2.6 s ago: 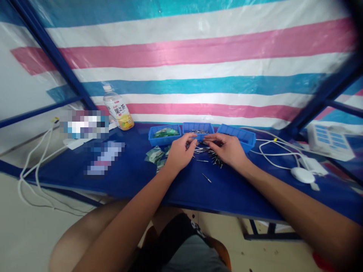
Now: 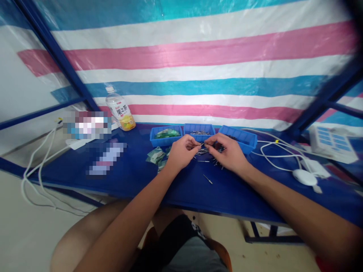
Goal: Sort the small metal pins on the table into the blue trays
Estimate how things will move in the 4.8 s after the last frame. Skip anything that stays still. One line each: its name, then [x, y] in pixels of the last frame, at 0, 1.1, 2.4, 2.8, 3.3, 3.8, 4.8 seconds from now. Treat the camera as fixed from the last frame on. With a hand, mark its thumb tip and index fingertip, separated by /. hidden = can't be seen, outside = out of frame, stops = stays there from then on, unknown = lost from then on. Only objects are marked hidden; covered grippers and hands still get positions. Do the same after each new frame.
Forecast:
small metal pin: [203, 144] [205, 145] [207, 142] [212, 130] [211, 129] hidden hidden
left hand: [201, 148]/[197, 146] [203, 148]/[206, 142] [198, 147]/[199, 138] [197, 148]/[200, 147] stops
right hand: [208, 146]/[206, 145] [208, 149]/[206, 146] [208, 142]/[207, 144] [212, 135]/[211, 140] [211, 133]/[210, 138] [209, 144]/[207, 143] [211, 150]/[206, 148]

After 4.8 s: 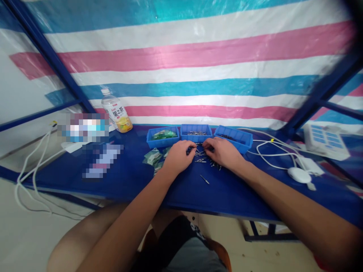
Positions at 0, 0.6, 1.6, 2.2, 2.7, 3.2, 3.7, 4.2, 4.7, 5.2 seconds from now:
left hand: [195, 150]/[197, 149] [198, 149]/[201, 147] [195, 151]/[200, 148] [197, 145]/[201, 143] [196, 142]/[197, 136] [198, 147]/[203, 142] [196, 148]/[197, 146] [199, 149]/[199, 145] [201, 148]/[201, 142] [197, 148]/[201, 144]
right hand: [208, 150]/[204, 149] [202, 146]/[204, 142] [200, 150]/[201, 143] [202, 147]/[202, 147] [206, 148]/[200, 137] [203, 150]/[202, 148] [204, 148]/[202, 146] [204, 152]/[202, 146] [209, 149]/[202, 143] [201, 150]/[201, 148]

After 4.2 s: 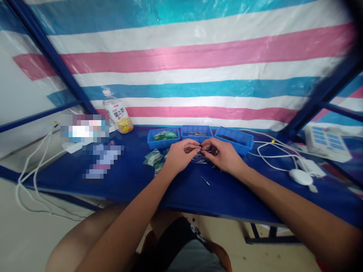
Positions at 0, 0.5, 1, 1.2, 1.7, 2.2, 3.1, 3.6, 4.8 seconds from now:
small metal pin: [201, 147] [205, 145] [200, 147] [202, 145] [201, 149] [202, 150] [209, 136] hidden hidden
right hand: [205, 153]/[202, 147] [209, 150]/[203, 144] [202, 151]/[201, 149] [206, 148]/[202, 142] [204, 152]/[202, 154] [203, 154]/[203, 156] [208, 135]/[211, 143] [207, 151]/[201, 149] [205, 150]/[202, 143]

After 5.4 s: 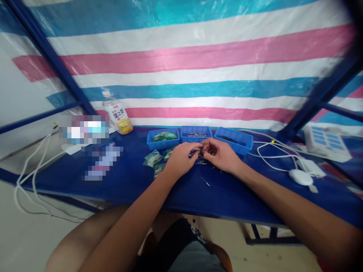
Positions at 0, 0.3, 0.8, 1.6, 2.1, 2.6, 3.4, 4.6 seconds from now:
left hand: [197, 152]/[203, 147] [198, 152]/[203, 146] [198, 149]/[203, 142] [197, 151]/[194, 144] [198, 149]/[196, 142] [200, 148]/[202, 143] [198, 151]/[195, 146] [196, 148]/[199, 141]
right hand: [204, 153]/[200, 148] [204, 154]/[200, 148] [205, 150]/[202, 147] [202, 150]/[201, 145] [202, 151]/[201, 147] [204, 148]/[202, 147] [202, 150]/[201, 150] [220, 134]/[219, 141]

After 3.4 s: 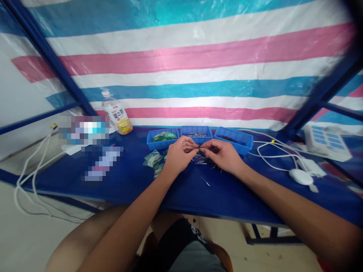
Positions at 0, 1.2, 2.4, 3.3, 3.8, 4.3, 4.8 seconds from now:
left hand: [198, 151]/[194, 146] [196, 148]/[198, 141] [192, 140]/[195, 139] [194, 142]/[196, 142] [195, 143]/[198, 145] [196, 144]/[199, 146] [199, 147]/[205, 144]
right hand: [202, 150]/[201, 150] [220, 134]/[218, 141] [193, 185]/[189, 166] [201, 161]/[196, 161] [204, 159]/[198, 158] [205, 152]/[199, 150] [205, 147]/[206, 145]

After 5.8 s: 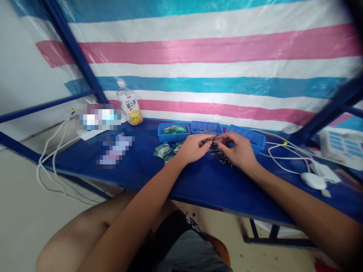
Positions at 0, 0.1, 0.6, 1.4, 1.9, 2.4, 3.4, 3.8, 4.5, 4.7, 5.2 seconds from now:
left hand: [211, 142]/[218, 138] [210, 141]/[217, 137] [207, 142]/[209, 141] [211, 143]/[213, 134] [210, 141]/[217, 139] [209, 144]/[210, 142] [200, 137]/[204, 129] [200, 137]/[204, 130] [202, 138]/[205, 131] [203, 138]/[206, 131] [211, 144]/[216, 138]
right hand: [217, 142]/[217, 141] [215, 144]/[215, 141] [217, 143]/[215, 139] [217, 147]/[216, 141] [218, 144]/[218, 141] [217, 144]/[214, 140] [219, 131]/[217, 141] [212, 150]/[211, 147] [215, 148]/[210, 146] [216, 145]/[210, 137] [217, 143]/[216, 140]

